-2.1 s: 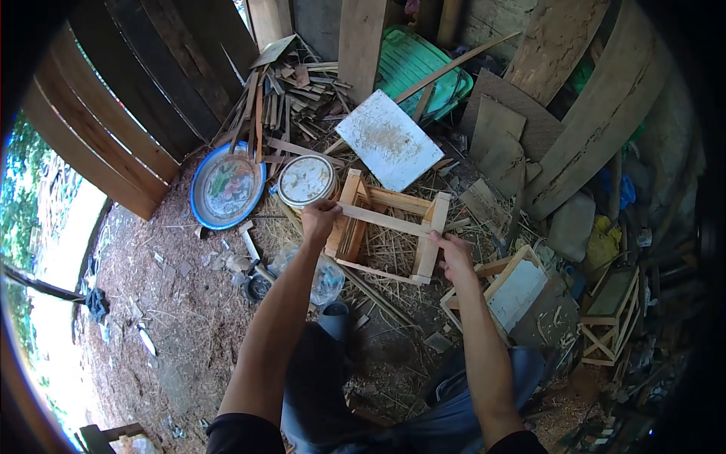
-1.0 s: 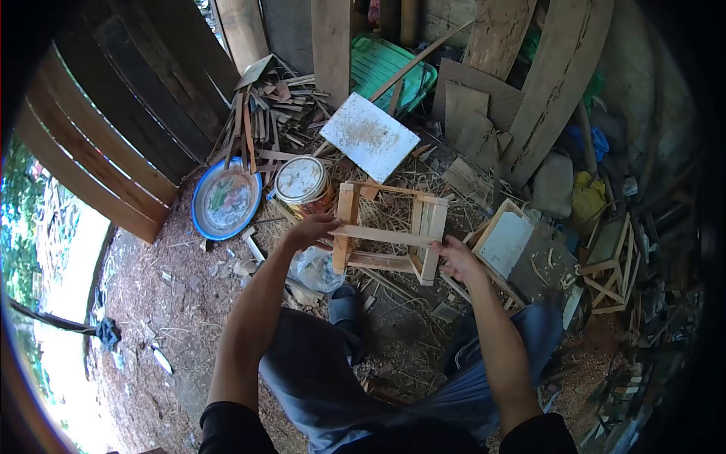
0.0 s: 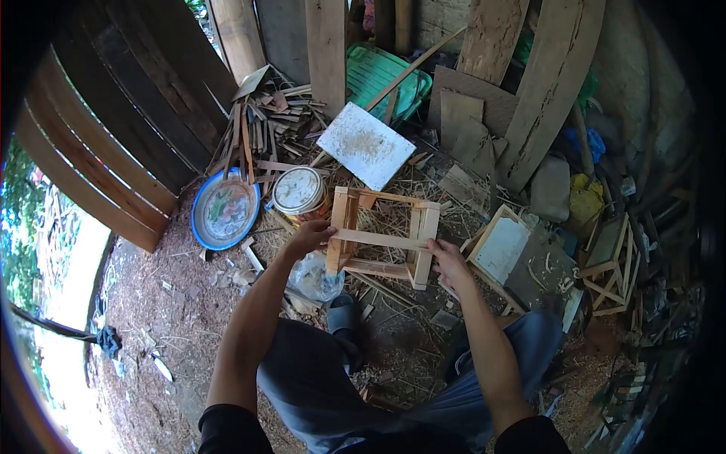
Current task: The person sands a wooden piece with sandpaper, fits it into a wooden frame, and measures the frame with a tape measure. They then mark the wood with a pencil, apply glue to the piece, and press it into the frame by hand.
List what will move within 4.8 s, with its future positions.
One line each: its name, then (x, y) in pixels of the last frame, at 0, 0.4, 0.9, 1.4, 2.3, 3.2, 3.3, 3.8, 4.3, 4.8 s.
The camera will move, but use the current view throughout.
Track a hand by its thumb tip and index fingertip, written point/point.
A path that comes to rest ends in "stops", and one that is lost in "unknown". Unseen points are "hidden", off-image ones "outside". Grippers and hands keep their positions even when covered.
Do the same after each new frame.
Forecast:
thin wooden slat: (381, 239) (382, 239) (382, 238) (379, 241) (381, 236) (378, 237) (378, 239) (377, 241) (380, 205) (374, 204)
wooden box frame: (383, 236) (387, 235) (387, 235) (384, 237) (383, 233) (383, 235) (383, 237) (383, 238) (379, 220) (372, 216)
left hand: (334, 229)/(337, 226) (338, 242)/(342, 228) (338, 241)/(340, 231) (338, 240)/(334, 235) (339, 237)/(334, 233) (345, 235)/(338, 231) (345, 236)/(339, 231) (345, 237)/(339, 231) (335, 212)/(334, 201) (456, 212)/(463, 206)
right hand: (431, 239)/(427, 241) (435, 239)/(431, 244) (435, 238)/(430, 242) (423, 241)/(423, 244) (429, 234)/(429, 239) (414, 241)/(424, 241) (412, 241)/(423, 242) (413, 243)/(427, 243) (422, 233)/(428, 221) (482, 263)/(479, 256)

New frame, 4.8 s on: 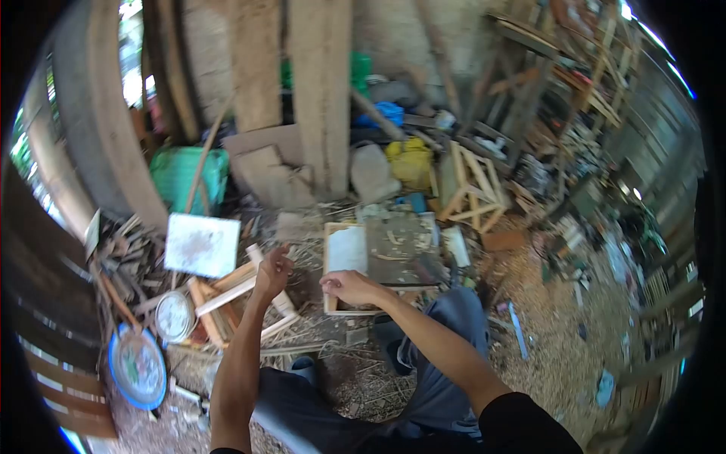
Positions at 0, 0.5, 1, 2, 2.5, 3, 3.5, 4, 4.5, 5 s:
dark pencil: hidden hidden hidden hidden hidden hidden (509, 280) (479, 234) (441, 230) (304, 307)
left hand: (285, 260)/(287, 252) (419, 249)/(426, 240) (511, 278)/(512, 273) (486, 286)/(484, 283) (483, 323)/(479, 316) (480, 322)/(478, 317) (487, 287)/(484, 284) (450, 259)/(446, 244) (426, 266)/(421, 263) (275, 368)/(275, 367)
right hand: (328, 284)/(324, 280) (523, 263)/(518, 263) (568, 293)/(561, 296) (537, 299)/(534, 301) (495, 328)/(492, 325) (494, 329)/(493, 328) (509, 288)/(508, 288) (476, 242)/(476, 242) (433, 230)/(432, 228) (298, 312)/(299, 312)

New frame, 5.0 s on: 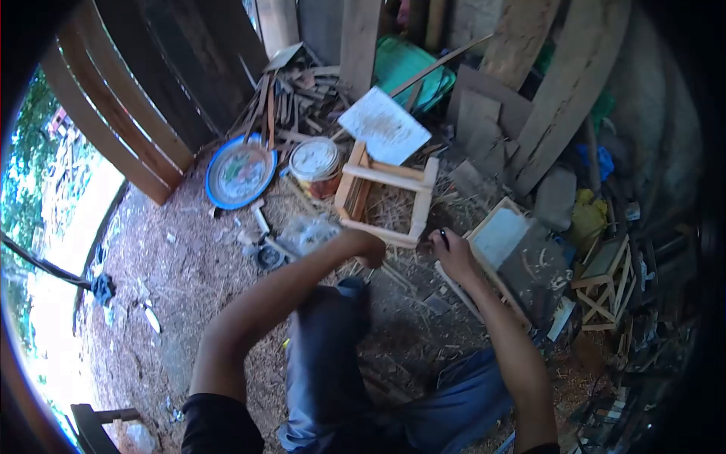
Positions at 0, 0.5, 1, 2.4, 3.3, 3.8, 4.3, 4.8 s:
thin wooden slat: (385, 178) (385, 178) (385, 178) (385, 178) (374, 181) (488, 208) (509, 229) (509, 229)
dark pencil: (445, 238) (353, 245) (348, 245) (450, 185) (487, 205) (506, 216) (505, 204) (439, 168)
blue tape measure with yellow blade: hidden hidden (335, 239) (405, 208) (370, 194) (452, 208) (464, 196) (339, 209)
left hand: (370, 261)/(368, 261) (338, 240)/(340, 230) (338, 244)/(332, 233) (416, 188)/(413, 202) (376, 172)/(377, 178) (466, 184)/(464, 193) (480, 192)/(467, 194) (348, 190)/(347, 203)
right hand: (437, 237)/(436, 238) (352, 248)/(353, 246) (340, 244)/(346, 248) (444, 186)/(444, 196) (405, 190)/(407, 186) (488, 238)/(499, 239) (501, 209)/(497, 212) (437, 174)/(446, 157)

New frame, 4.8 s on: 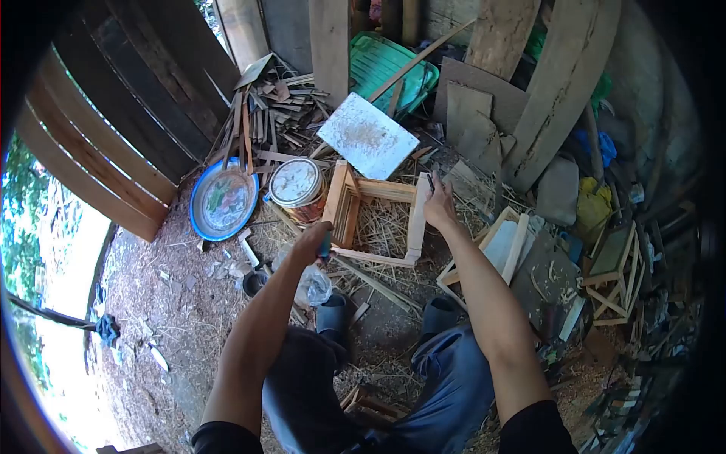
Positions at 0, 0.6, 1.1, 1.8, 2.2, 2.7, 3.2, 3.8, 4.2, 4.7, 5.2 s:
wooden box frame: (375, 216) (378, 223) (371, 247) (369, 220) stops
dark pencil: (431, 184) (449, 208) (439, 275) (425, 263) (395, 206) (433, 212) (434, 235) (429, 229) stops
blue tape measure with yellow blade: (324, 244) (323, 212) (315, 243) (327, 212) (358, 231) (353, 239) (305, 270) (308, 265) (306, 267) stops
left hand: (331, 222)/(332, 235) (324, 192)/(326, 199) (333, 228)/(329, 228) (331, 192)/(334, 194) (373, 234)/(368, 217) (369, 242)/(368, 232) (322, 269)/(319, 266) (324, 265)/(324, 261) stops
right hand: (429, 191)/(438, 170) (440, 208)/(448, 206) (421, 262)/(418, 266) (409, 244)/(406, 253) (380, 221)/(379, 225) (411, 227)/(413, 230) (421, 251)/(424, 252) stops

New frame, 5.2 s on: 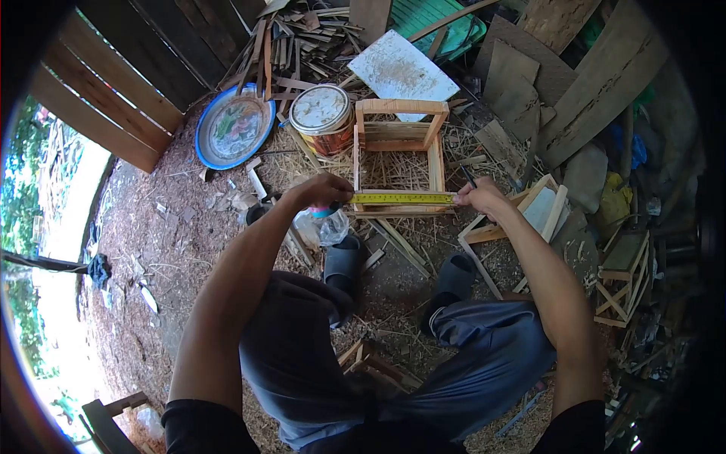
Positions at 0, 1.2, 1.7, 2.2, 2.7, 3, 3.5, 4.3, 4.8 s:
dark pencil: (471, 179) (469, 178) (465, 180) (469, 133) (437, 169) (437, 171) (438, 152) (429, 166) (427, 168)
right hand: (455, 201)/(463, 198) (454, 201)/(462, 198) (454, 202)/(462, 199) (451, 135)/(447, 151) (422, 174)/(423, 176) (423, 176)/(424, 179) (434, 155)/(429, 150) (419, 170)/(418, 173) (415, 175)/(418, 180)

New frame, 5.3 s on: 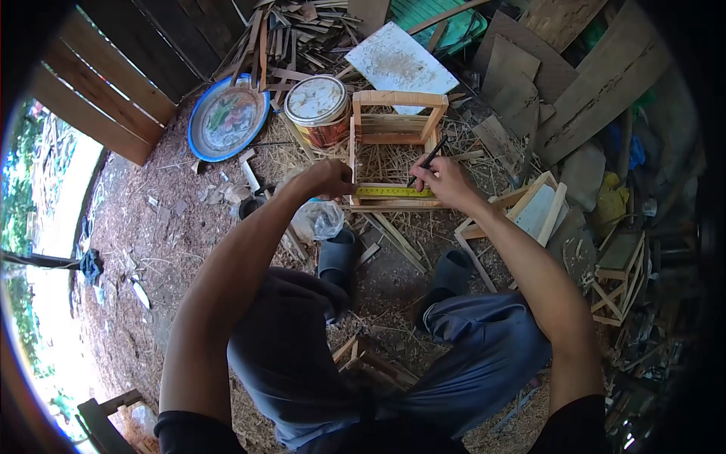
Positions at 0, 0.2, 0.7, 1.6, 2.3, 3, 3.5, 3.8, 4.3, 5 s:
dark pencil: (428, 161) (428, 161) (428, 161) (462, 152) (473, 99) (464, 88) (463, 88) (464, 88) (465, 89) (426, 74)
blue tape measure with yellow blade: (326, 193) (325, 193) (325, 192) (324, 177) (341, 98) (323, 100) (322, 102) (323, 102) (325, 103) (328, 102)
left hand: (355, 187)/(343, 191) (355, 187)/(343, 191) (354, 188)/(342, 191) (352, 171)/(342, 175) (366, 94)/(358, 95) (344, 95)/(343, 95) (341, 94)/(345, 92) (344, 94)/(345, 93) (354, 93)/(346, 92) (358, 97)/(342, 96)
right hand: (416, 170)/(417, 175) (416, 169)/(417, 174) (417, 168)/(418, 173) (451, 147)/(449, 147) (454, 96)/(458, 96) (443, 93)/(449, 93) (442, 93)/(445, 92) (442, 93)/(447, 93) (442, 94)/(448, 93) (412, 71)/(407, 76)

